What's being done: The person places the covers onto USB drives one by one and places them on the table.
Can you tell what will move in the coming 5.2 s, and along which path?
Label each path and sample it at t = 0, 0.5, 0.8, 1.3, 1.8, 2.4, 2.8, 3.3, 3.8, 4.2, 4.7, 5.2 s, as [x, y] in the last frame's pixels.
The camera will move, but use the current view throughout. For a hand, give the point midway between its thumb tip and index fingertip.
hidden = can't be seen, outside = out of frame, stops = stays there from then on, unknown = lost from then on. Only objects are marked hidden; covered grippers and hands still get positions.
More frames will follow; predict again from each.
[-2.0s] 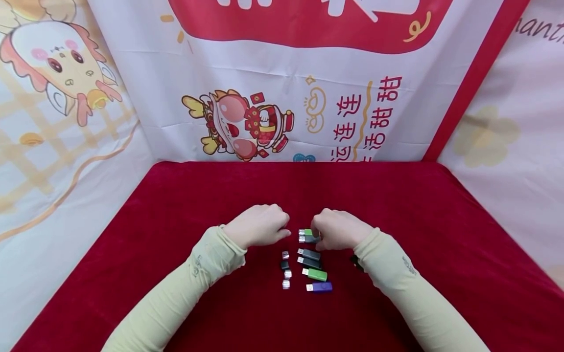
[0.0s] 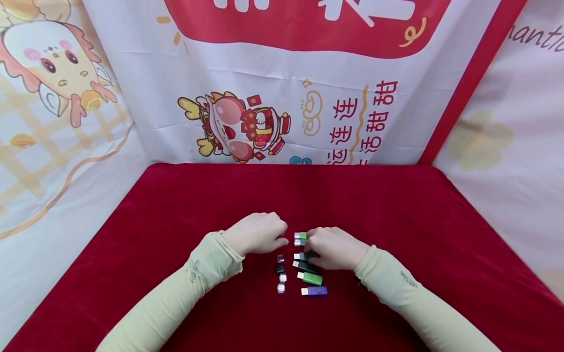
dark gray USB drive: [305, 256] [306, 256] [307, 256] [310, 255] [314, 241] [319, 234] stops
clear USB cap: [280, 258] [280, 258] [280, 258] [280, 258] [280, 258] hidden hidden hidden hidden hidden hidden [286, 245]
left hand: [278, 242] [278, 243] [278, 242] [277, 241] [274, 245] [275, 256] [275, 258] [275, 258] [275, 258] [277, 258] [277, 255] [279, 247]
right hand: [304, 260] [307, 259] [307, 258] [309, 259] [313, 246] [317, 241] stops

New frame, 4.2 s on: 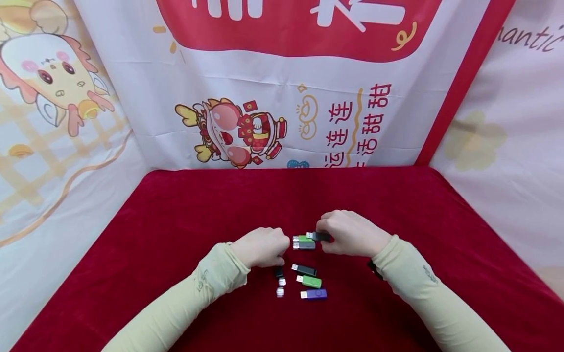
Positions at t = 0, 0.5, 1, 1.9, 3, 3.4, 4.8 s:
clear USB cap: hidden hidden [284, 249] [290, 233] [295, 237] [296, 239] [298, 241]
left hand: [275, 261] [276, 259] [278, 251] [283, 237] [288, 240] stops

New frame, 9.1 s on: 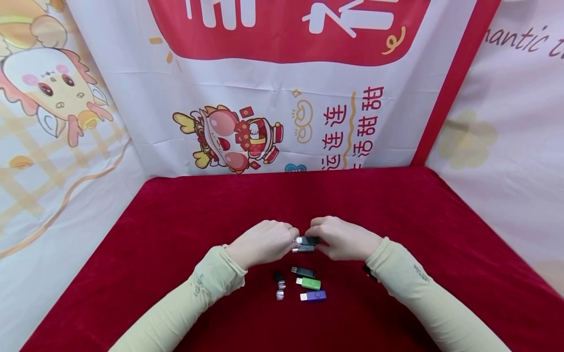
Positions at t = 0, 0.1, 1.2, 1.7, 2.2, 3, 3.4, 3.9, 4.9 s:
dark gray USB drive: [308, 241] [308, 240] [308, 241] [306, 240] [307, 242] [303, 252] stops
clear USB cap: [299, 240] [299, 239] [299, 240] [297, 238] [297, 241] [294, 253] stops
left hand: [289, 243] [289, 243] [289, 243] [287, 241] [288, 246] [278, 243] [277, 242] [277, 243] [271, 242]
right hand: [305, 246] [306, 246] [305, 246] [304, 245] [304, 250] [302, 257] [303, 256] [300, 258] [303, 262]

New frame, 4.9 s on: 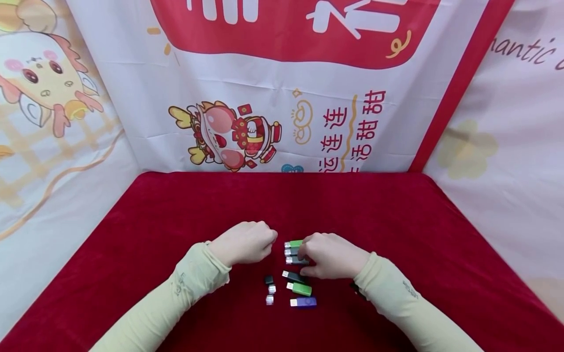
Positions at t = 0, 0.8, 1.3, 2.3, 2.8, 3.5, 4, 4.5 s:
black USB drive: [294, 277] [295, 277] [297, 277] [302, 267] [305, 257] stops
left hand: [265, 246] [263, 246] [264, 246] [262, 272] [264, 278] [258, 281] [257, 276] [256, 272]
right hand: [297, 268] [300, 278] [302, 278] [304, 270] [303, 263] stops

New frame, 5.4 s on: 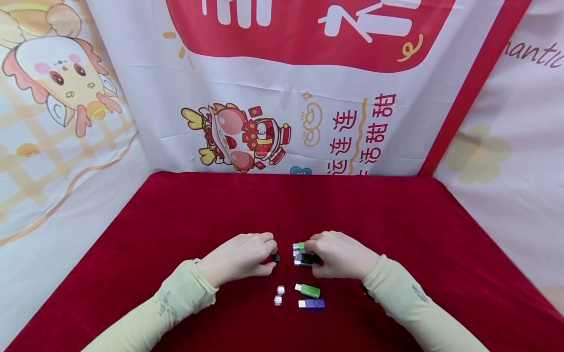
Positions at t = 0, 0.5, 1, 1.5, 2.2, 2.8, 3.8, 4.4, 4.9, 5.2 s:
black USB drive: [308, 258] [304, 261] [301, 264] [300, 264] [300, 265] [300, 264] [299, 260] [299, 259] [299, 253] [297, 249]
black USB cap: [275, 258] [280, 259] [284, 262] [284, 263] [285, 264] [286, 263] [288, 260] [288, 259] [288, 253] [286, 249]
left hand: [268, 261] [272, 261] [275, 265] [275, 265] [275, 265] [275, 263] [277, 262] [277, 262] [277, 255] [279, 251]
right hand: [306, 264] [305, 264] [303, 267] [302, 268] [302, 269] [302, 266] [299, 263] [298, 262] [298, 256] [295, 252]

